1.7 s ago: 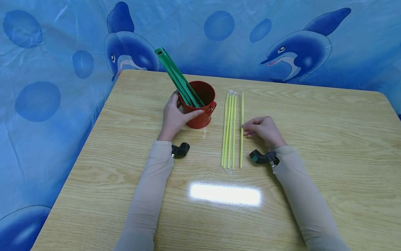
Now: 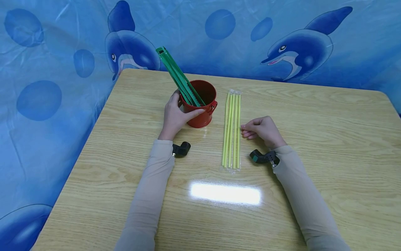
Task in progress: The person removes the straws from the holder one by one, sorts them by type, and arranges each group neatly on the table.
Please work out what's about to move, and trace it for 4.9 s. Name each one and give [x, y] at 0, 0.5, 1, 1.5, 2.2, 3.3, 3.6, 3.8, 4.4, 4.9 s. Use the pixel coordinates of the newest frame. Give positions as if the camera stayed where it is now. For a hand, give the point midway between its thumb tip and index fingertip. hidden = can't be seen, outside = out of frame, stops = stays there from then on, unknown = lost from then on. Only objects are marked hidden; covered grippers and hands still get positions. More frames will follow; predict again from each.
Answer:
green wrapped straw: hidden hidden hidden hidden hidden [181, 74] [184, 71] [186, 72] [195, 63] [202, 57]

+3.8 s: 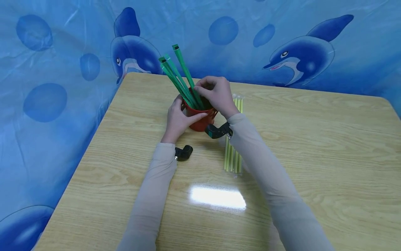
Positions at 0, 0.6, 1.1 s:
green wrapped straw: [189, 77] [199, 68] [206, 62]
right hand: [198, 87] [205, 80] [211, 76]

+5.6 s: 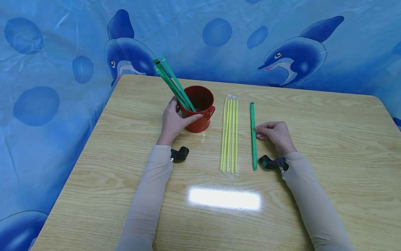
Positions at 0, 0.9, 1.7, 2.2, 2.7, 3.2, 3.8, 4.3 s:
green wrapped straw: hidden hidden hidden hidden [178, 83] [178, 84] [189, 75] [247, 52]
right hand: [260, 128] [259, 129] [260, 128] [256, 122] [229, 103] [188, 90] [195, 83] [241, 60]

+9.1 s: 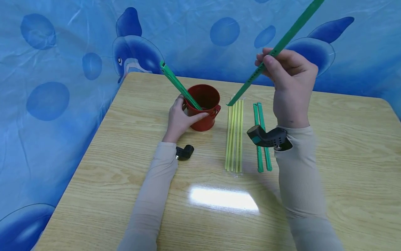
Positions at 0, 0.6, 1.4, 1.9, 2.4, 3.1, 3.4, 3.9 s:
green wrapped straw: [274, 54] [291, 103] [274, 140] stops
green wrapped straw: hidden hidden hidden hidden [183, 87] [181, 92] [183, 92] [207, 77]
right hand: [268, 56] [292, 93] [279, 123] [265, 114] [218, 95] [185, 95] [187, 96] [206, 83]

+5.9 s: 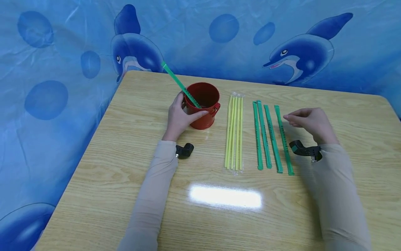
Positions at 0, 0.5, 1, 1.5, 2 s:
green wrapped straw: [182, 86] [182, 86] [182, 86] [181, 87] [196, 71]
right hand: [288, 116] [242, 93] [198, 89] [187, 91] [197, 77]

